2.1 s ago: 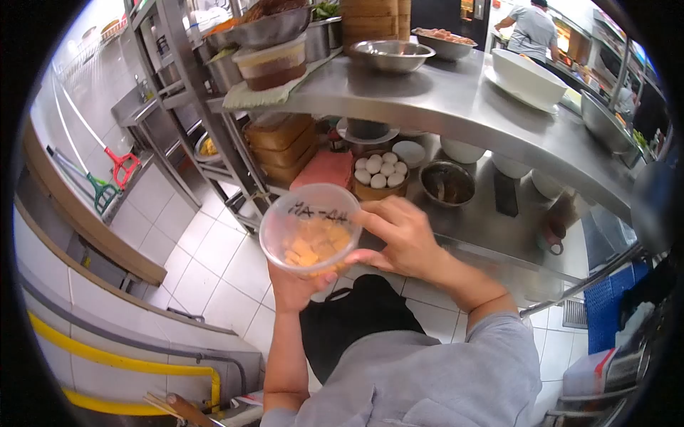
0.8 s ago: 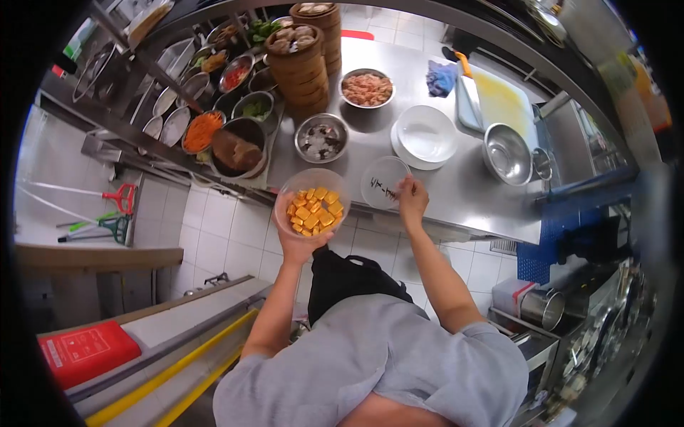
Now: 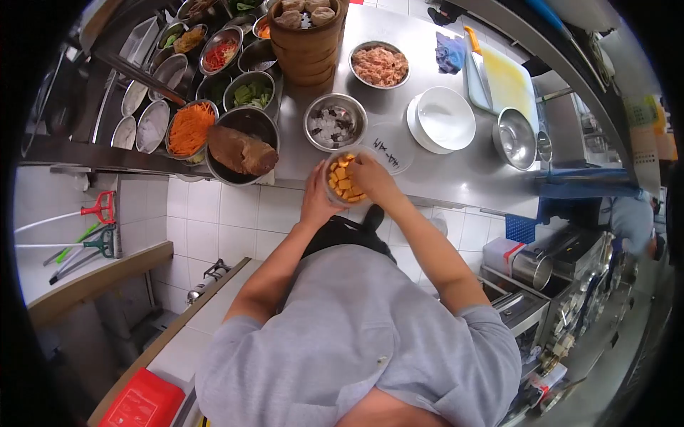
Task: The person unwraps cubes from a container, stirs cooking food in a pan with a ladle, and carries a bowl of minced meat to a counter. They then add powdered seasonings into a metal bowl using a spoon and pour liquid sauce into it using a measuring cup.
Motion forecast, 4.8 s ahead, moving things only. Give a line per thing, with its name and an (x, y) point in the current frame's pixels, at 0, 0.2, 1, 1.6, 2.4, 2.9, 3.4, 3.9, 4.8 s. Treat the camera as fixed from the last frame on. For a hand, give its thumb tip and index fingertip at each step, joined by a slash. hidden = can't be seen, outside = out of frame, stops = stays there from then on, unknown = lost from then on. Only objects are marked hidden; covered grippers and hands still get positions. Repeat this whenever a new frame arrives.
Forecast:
seasoning cube: hidden (368, 159) (369, 165) (367, 169) (371, 165) (377, 160) (358, 161) (344, 167) (342, 119)
gold foil wrappers: hidden hidden hidden hidden hidden hidden hidden (332, 164) (316, 172)
left hand: (347, 204)/(326, 160) (350, 196)/(327, 160) (364, 165)/(367, 158) (368, 171)/(371, 160) (375, 181)/(372, 174) (364, 172)/(363, 167) (349, 165)/(349, 162) (322, 160)/(325, 161) (318, 156)/(327, 155)
right hand: (354, 176)/(350, 168) (370, 167)/(370, 155) (379, 170)/(376, 165) (383, 173)/(379, 165) (385, 171)/(383, 167) (394, 151)/(390, 153) (371, 154)/(367, 154) (344, 171)/(351, 157) (362, 170)/(361, 165)

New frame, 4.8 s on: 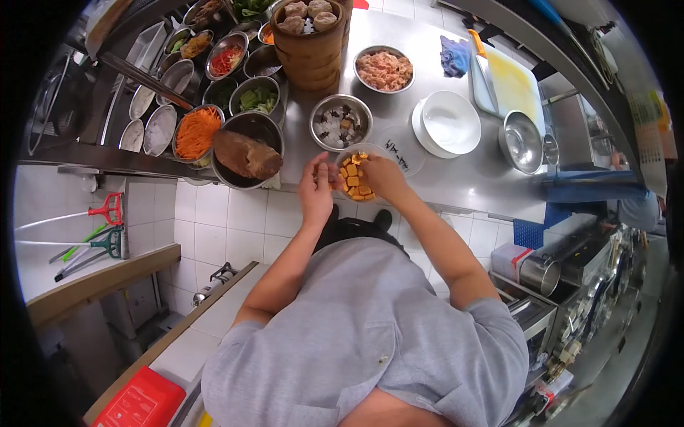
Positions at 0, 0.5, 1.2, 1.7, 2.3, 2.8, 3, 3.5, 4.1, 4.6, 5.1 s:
seasoning cube: hidden (356, 159) hidden hidden hidden (367, 164) (363, 170) (359, 166) (360, 167) (356, 168) (354, 178)
gold foil wrappers: (320, 176) (327, 180) hidden hidden hidden (337, 176) (327, 172) (324, 178) hidden hidden (331, 178)
left hand: (322, 161)/(331, 159) (343, 168)/(342, 168) (371, 172)/(367, 165) (408, 187)/(403, 176) (403, 187)/(399, 171) (352, 168)/(351, 168) (342, 169)/(341, 166) (344, 173)/(345, 166) (345, 175)/(344, 165) (333, 177)/(331, 175) (340, 172)/(338, 170)
right hand: (367, 174)/(366, 170) (371, 169)/(364, 159) (388, 193)/(385, 172) (410, 195)/(413, 189) (416, 183)/(413, 171) (385, 168)/(386, 157) (381, 167)/(380, 156) (373, 165)/(368, 154) (370, 162)/(367, 151) (361, 167)/(357, 158) (355, 182)/(364, 173)

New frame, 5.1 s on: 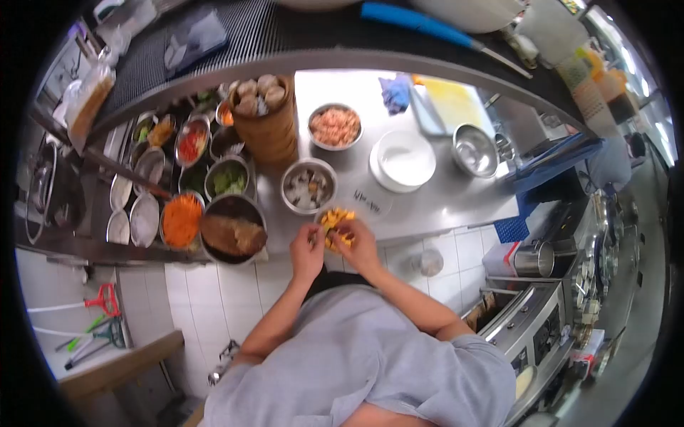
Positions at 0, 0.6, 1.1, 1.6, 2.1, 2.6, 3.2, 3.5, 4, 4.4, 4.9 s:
round clear plastic container of cubes: (338, 227) (338, 227) (338, 227) (340, 229) (344, 229) (353, 275) (303, 259) (259, 227) (241, 199) (240, 192) hidden
clear round lid with black writing: (367, 202) (367, 202) (386, 225) (369, 228) (345, 224) (354, 272) (298, 245) (254, 209) hidden hidden hidden
seasoning cube: (332, 234) (324, 195) (307, 195) (307, 195) (307, 195) (307, 195) hidden hidden hidden hidden hidden
gold foil wrappers: (313, 239) (303, 251) (296, 252) (309, 247) (313, 256) (342, 313) (348, 323) (350, 327) (334, 327) (326, 325) (326, 329)
left hand: (319, 232)/(317, 231) (287, 235)/(294, 236) (301, 238)/(307, 238) (318, 233)/(314, 228) (325, 243)/(315, 235) (355, 306)/(328, 295) (345, 324)/(355, 324) (346, 319)/(354, 325) (331, 320)/(335, 325) (324, 318)/(326, 323) (323, 323)/(326, 327)
right hand: (335, 237)/(341, 227) (327, 201)/(330, 189) (390, 248)/(393, 239) (393, 218)/(393, 216) (354, 207)/(355, 205) (358, 267)/(359, 265) (307, 275)/(304, 269) (262, 242)/(258, 232) (232, 210)/(233, 199) (233, 202)/(235, 188) (230, 209)/(226, 194)

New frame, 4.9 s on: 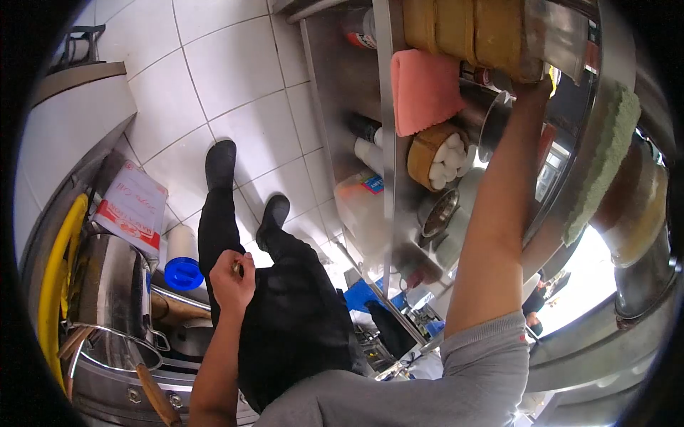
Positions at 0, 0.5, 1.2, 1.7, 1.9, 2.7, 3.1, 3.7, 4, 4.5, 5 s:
gold foil wrappers: (237, 268) (244, 280) (252, 284) (244, 283) (236, 283) (307, 347) (434, 389) (450, 412) (453, 416) hidden hidden
clear plastic tub: (558, 38) (558, 38) (562, 36) (562, 60) (557, 49) hidden hidden hidden hidden hidden hidden
long blue towel: (455, 351) (455, 351) (455, 351) (455, 351) (455, 351) (455, 351) (455, 351) (455, 351) (487, 333) (490, 323) (467, 359)
left hand: (246, 254)/(240, 265) (252, 267)/(246, 276) (260, 271)/(254, 280) (250, 269)/(245, 278) (244, 270)/(239, 278) (276, 302)/(289, 321) (457, 369)/(435, 372) (464, 384)/(459, 375) (459, 371)/(464, 360) (452, 366)/(449, 355) (430, 394)/(425, 387)
right hand: (524, 41)/(540, 45) (564, 71)/(576, 77) (535, 22)/(590, 62) (555, 57)/(573, 94) (550, 45)/(571, 78) (334, 359)/(341, 341) (428, 403)/(436, 392) (446, 395)/(452, 396) (451, 416)/(452, 418) (436, 345)/(434, 339) (430, 394)/(430, 393)

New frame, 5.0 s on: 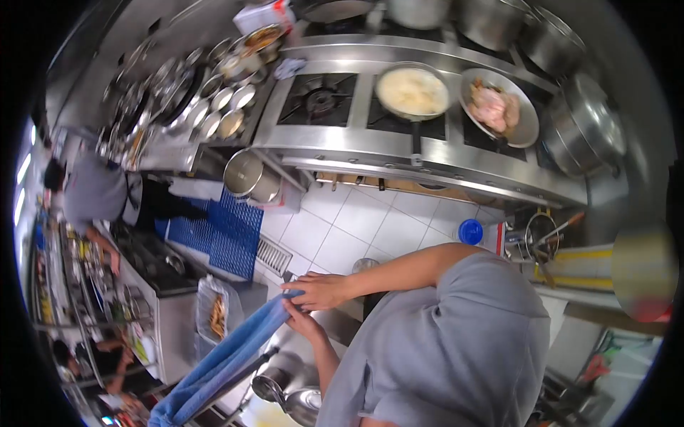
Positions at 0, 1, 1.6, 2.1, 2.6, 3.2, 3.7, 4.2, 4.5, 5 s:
long steel ladle with wooden handle: hidden (551, 240) (567, 251) (472, 125) (444, 119) (452, 116) (460, 122) (446, 115) (453, 99) (447, 134)
long blue towel: (224, 358) (254, 349) stops
left hand: (284, 301)/(286, 296) (414, 269)/(405, 271) (426, 252)/(416, 252) (360, 228)/(354, 230) (343, 277)/(344, 282) (352, 223)/(348, 227) (362, 246)/(358, 248) (367, 258)/(363, 261) (362, 258)/(358, 260) (349, 261)/(346, 264)
right hand: (308, 309)/(292, 303) (550, 248)/(548, 253) (546, 284)/(550, 282) (472, 139)/(475, 137) (445, 126)/(443, 131) (452, 125)/(452, 132) (460, 133)/(461, 134) (447, 124)/(445, 130) (452, 116)/(454, 111) (451, 150)/(455, 153)

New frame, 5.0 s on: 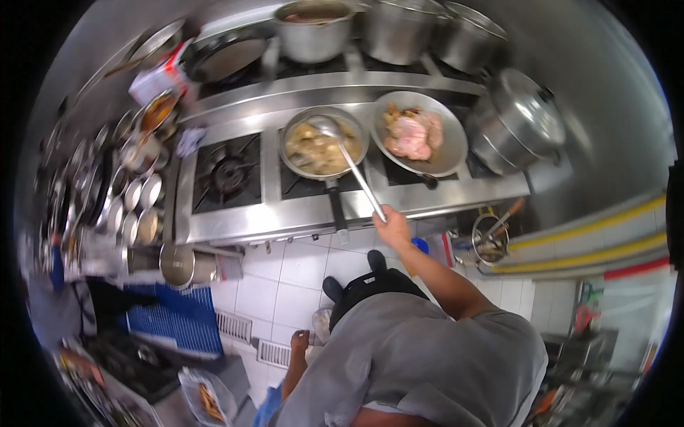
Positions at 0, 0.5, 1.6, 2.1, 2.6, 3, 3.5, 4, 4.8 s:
long steel ladle with wooden handle: (369, 194) (463, 268) hidden hidden hidden hidden hidden hidden hidden
long blue towel: (267, 408) (267, 408) (267, 408) (267, 408) (267, 408) outside outside outside outside
left hand: (308, 329)/(305, 331) (332, 318)/(330, 317) (381, 406)/(370, 418) (370, 405)/(358, 410) (379, 412)/(368, 420) (376, 406)/(364, 415) (374, 412)/(371, 413) (376, 406)/(373, 407) outside
right hand: (377, 212)/(382, 212) (474, 286)/(477, 285) (420, 282)/(417, 276) (373, 318)/(371, 312) (364, 338)/(361, 333) outside outside outside outside

